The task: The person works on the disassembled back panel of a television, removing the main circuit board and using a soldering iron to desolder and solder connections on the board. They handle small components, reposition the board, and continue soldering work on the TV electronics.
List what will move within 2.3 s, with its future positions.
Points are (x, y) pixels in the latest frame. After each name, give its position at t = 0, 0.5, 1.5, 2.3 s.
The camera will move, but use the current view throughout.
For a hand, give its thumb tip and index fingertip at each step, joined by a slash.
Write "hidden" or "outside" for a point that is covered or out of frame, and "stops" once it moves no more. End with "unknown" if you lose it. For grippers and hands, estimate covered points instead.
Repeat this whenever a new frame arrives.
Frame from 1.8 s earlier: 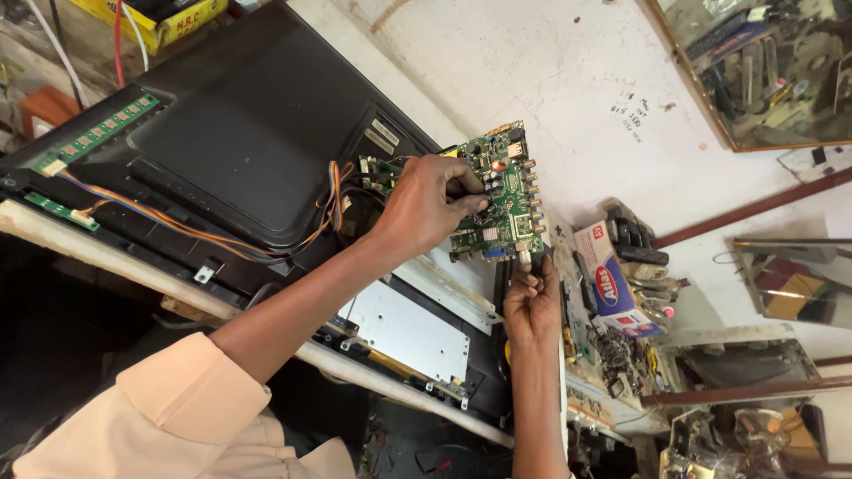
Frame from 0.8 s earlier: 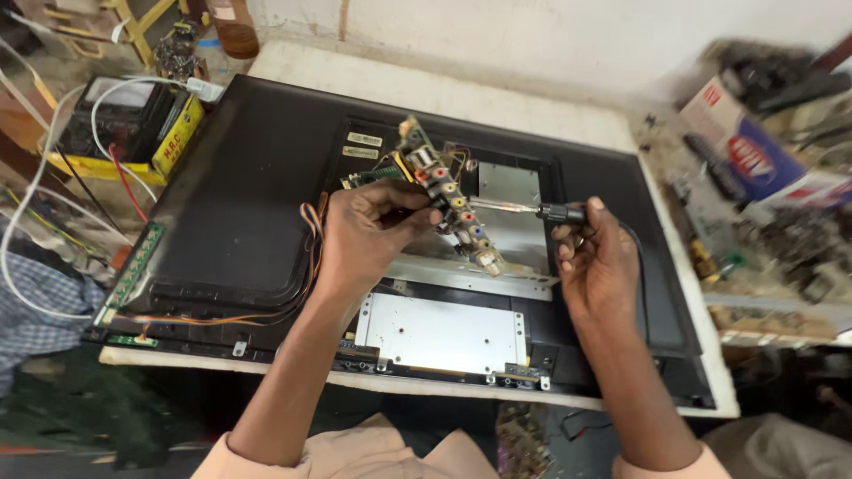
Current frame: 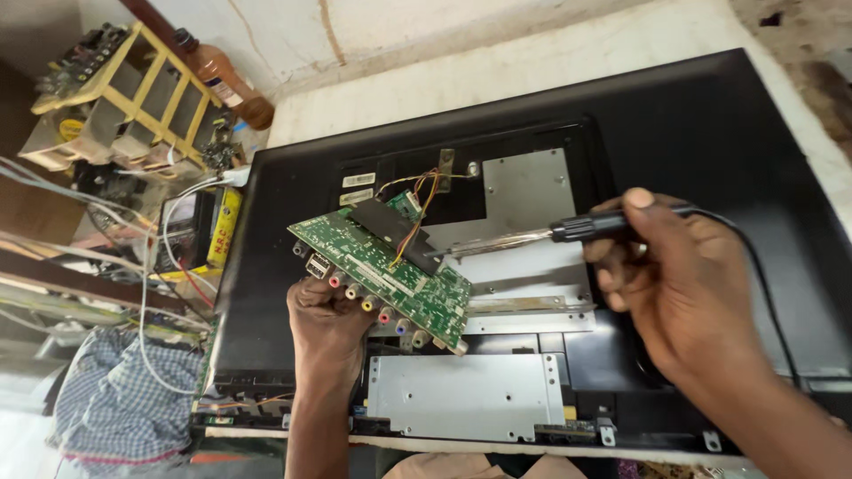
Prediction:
green TV main circuit board: (383, 273) (388, 286) (397, 279) (419, 251)
black-handled soldering iron: (566, 232) (521, 229) (531, 227) (561, 192)
left hand: (384, 296)/(375, 280) (377, 301)/(370, 293) (388, 302)/(382, 283) (497, 312)/(370, 240)
right hand: (638, 202)/(606, 225) (585, 190)/(567, 220) (597, 186)/(581, 213) (627, 157)/(603, 174)

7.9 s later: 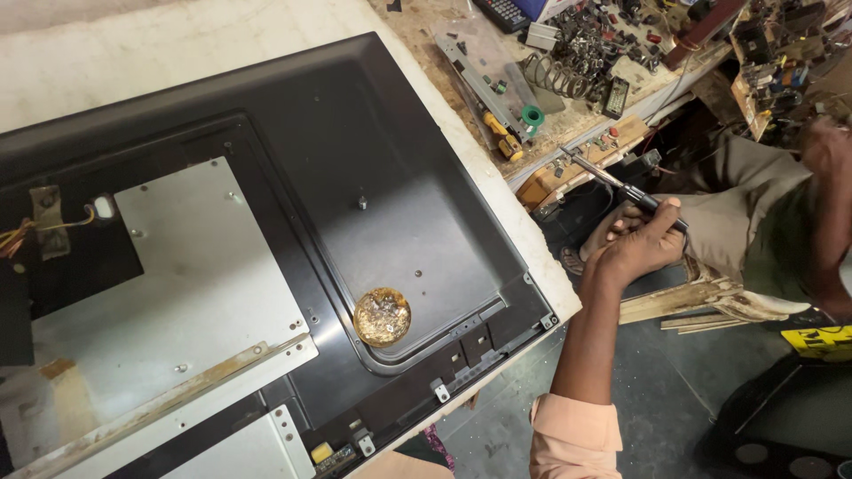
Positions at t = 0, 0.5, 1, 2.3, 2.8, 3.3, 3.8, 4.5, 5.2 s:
black-handled soldering iron: (628, 192) (555, 217) (442, 257) (192, 282) (255, 265) (222, 272) (165, 286) (302, 260) (307, 260)

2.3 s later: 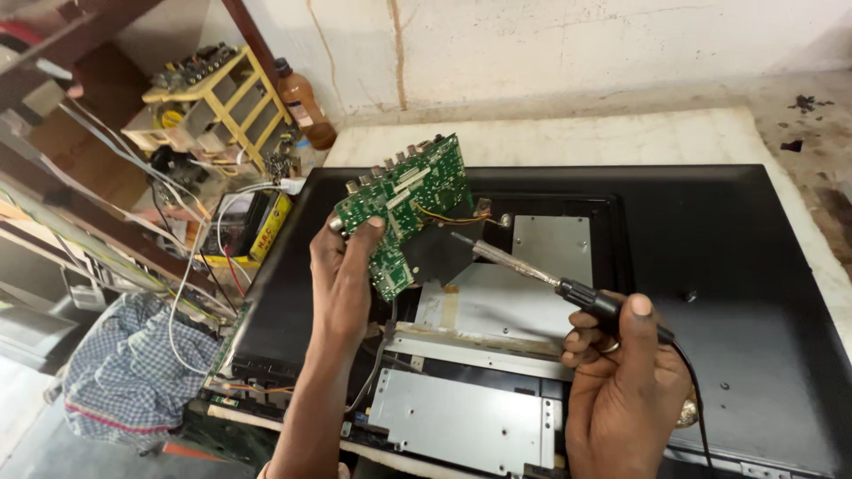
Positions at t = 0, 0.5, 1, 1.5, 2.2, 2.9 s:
green TV main circuit board: (410, 210) (424, 208) (433, 214) (421, 216) (441, 210) (449, 211)
black-handled soldering iron: (564, 287) (602, 299) (584, 291) (561, 281) (636, 315) (638, 317)
left hand: (374, 219)/(386, 214) (386, 203)/(397, 199) (406, 211)/(407, 217) (402, 219)/(401, 222) (396, 190)/(408, 184) (437, 216)/(422, 195)
right hand: (643, 302)/(603, 304) (687, 316)/(644, 315) (663, 307)/(622, 308) (639, 296)/(601, 296) (726, 337)/(679, 339) (728, 339)/(684, 337)

